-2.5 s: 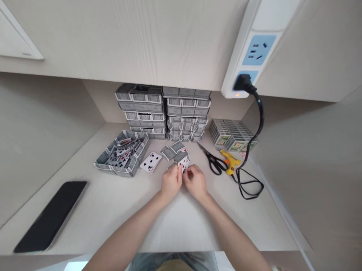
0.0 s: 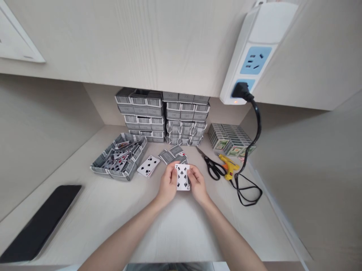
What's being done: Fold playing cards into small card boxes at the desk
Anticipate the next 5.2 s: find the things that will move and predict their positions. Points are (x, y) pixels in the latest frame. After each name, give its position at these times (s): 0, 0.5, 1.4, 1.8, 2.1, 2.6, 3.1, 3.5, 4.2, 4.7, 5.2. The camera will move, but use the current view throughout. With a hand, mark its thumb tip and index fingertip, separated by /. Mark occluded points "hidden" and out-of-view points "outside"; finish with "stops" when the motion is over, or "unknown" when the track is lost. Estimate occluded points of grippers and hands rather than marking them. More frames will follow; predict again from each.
seven of spades card pair: (183, 177) (182, 179) (182, 180) (182, 182) (181, 183) (181, 184) (181, 185) (180, 187) (181, 185) (181, 186) (179, 188)
left hand: (177, 170)/(178, 165) (175, 171)/(179, 167) (175, 171)/(178, 170) (175, 173)/(177, 172) (174, 174)/(177, 173) (175, 173)/(178, 175) (175, 174)/(178, 176) (177, 175)/(180, 178) (182, 172)/(178, 180) (182, 172)/(178, 181) (183, 170)/(180, 179)
right hand: (188, 171)/(185, 168) (187, 171)/(184, 169) (187, 172)/(186, 173) (186, 174)/(185, 174) (186, 174)/(186, 175) (187, 176)/(187, 176) (184, 172)/(182, 182) (184, 173)/(183, 183) (184, 173)/(187, 184) (182, 175)/(183, 184) (184, 176)/(185, 186)

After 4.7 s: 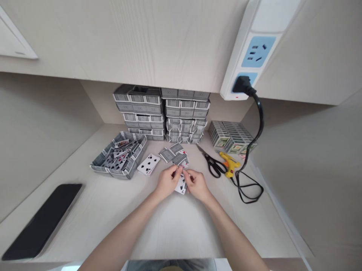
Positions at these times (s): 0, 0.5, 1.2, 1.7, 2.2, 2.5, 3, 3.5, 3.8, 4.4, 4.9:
seven of spades card pair: (181, 184) (180, 186) (179, 189) (182, 168) (184, 175) (178, 176) (181, 169) (178, 171) (178, 172) stops
left hand: (183, 170)/(178, 179) (183, 168)/(181, 177) (184, 174)/(179, 183) (182, 169)/(176, 170) (183, 172)/(178, 175) (177, 169)/(178, 169) (173, 164)/(176, 165) (171, 166)/(173, 168) (172, 165)/(174, 169) (174, 167)/(175, 169) (174, 168)/(175, 169)
right hand: (183, 173)/(184, 182) (184, 174)/(186, 184) (179, 180)/(181, 186) (188, 167)/(186, 173) (188, 167)/(187, 168) (180, 173)/(182, 174) (185, 168)/(185, 167) (183, 169)/(183, 171) (184, 170)/(184, 172) (185, 170)/(185, 169) (184, 170)/(183, 168)

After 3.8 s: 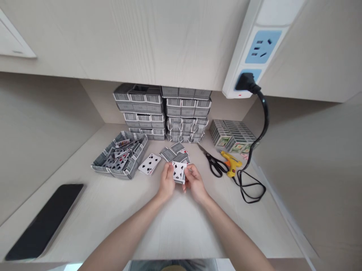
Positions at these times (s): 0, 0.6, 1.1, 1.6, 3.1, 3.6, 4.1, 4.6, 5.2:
seven of spades card pair: (179, 172) (181, 173) (180, 174) (181, 175) (181, 182) (180, 180) stops
left hand: (173, 165)/(175, 168) (175, 167)/(176, 168) (175, 168)/(176, 168) (176, 169)/(178, 168) (178, 171)/(182, 174) (178, 168)/(180, 169) (182, 168)/(183, 172) (181, 168)/(181, 173) (181, 171)/(179, 173)
right hand: (186, 169)/(186, 171) (186, 169)/(186, 168) (186, 170)/(184, 168) (186, 171)/(185, 170) (184, 170)/(176, 179) (183, 171)/(176, 176) (182, 172)/(177, 179) stops

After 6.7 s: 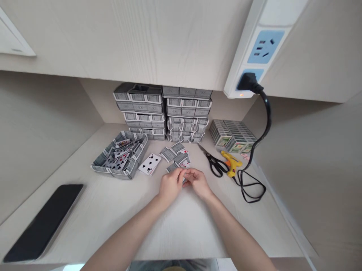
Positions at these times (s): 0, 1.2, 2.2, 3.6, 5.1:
seven of spades card pair: (184, 179) (184, 171) (182, 175) (190, 169) (186, 170)
left hand: (184, 173)/(184, 173) (180, 170)/(182, 160) (179, 169)/(186, 164) (185, 175)/(183, 176) (181, 178)/(187, 161)
right hand: (184, 174)/(183, 176) (184, 171)/(183, 168) (186, 174)/(186, 171) (196, 165)/(191, 164) (191, 166)/(187, 164)

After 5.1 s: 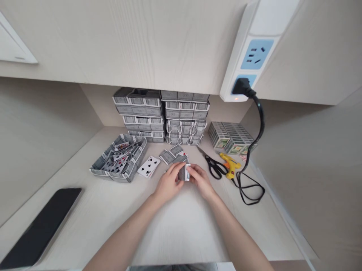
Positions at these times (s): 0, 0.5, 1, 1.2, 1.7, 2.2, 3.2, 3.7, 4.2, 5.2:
seven of spades card pair: (184, 172) (184, 173) (185, 174) (186, 175) (189, 169) (187, 171) (180, 171) (182, 172) (180, 171) (174, 163)
left hand: (179, 180)/(186, 164) (181, 180)/(187, 164) (189, 184)/(188, 164) (190, 186)/(190, 166) (184, 172)/(184, 163) (185, 177)/(185, 169) (177, 178)/(182, 164) (179, 180)/(184, 166) (177, 178)/(182, 164) (177, 172)/(172, 157)
right hand: (189, 169)/(186, 166) (188, 169)/(185, 168) (188, 170)/(185, 167) (188, 172)/(185, 168) (184, 177)/(188, 163) (182, 180)/(187, 160) (185, 173)/(186, 172) (186, 171)/(188, 174) (182, 177)/(182, 169) (189, 169)/(188, 168)

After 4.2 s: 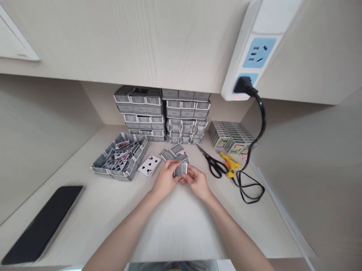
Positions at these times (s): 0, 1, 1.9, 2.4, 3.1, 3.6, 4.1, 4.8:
seven of spades card pair: (181, 169) (175, 162) (173, 160) (173, 160) (173, 160) hidden hidden hidden
five of clubs card: (149, 165) (149, 165) (159, 156) (182, 168) (186, 167) (186, 167) (187, 169) (184, 175)
black-suit playing card: hidden hidden hidden (150, 165) (156, 158) (168, 163) (183, 173) (183, 178)
left hand: (177, 177)/(182, 163) (178, 170)/(173, 156) (163, 162)/(156, 150) (181, 174)/(182, 159) (159, 163)/(152, 152) (172, 165)/(168, 149) (181, 181)/(195, 171) (179, 185)/(193, 182)
right hand: (183, 176)/(183, 168) (189, 168)/(188, 167) (187, 169)/(186, 170) (189, 169)/(185, 169) (191, 167)/(189, 167) (192, 166)/(190, 166) (194, 165)/(189, 169) (185, 172)/(184, 171)

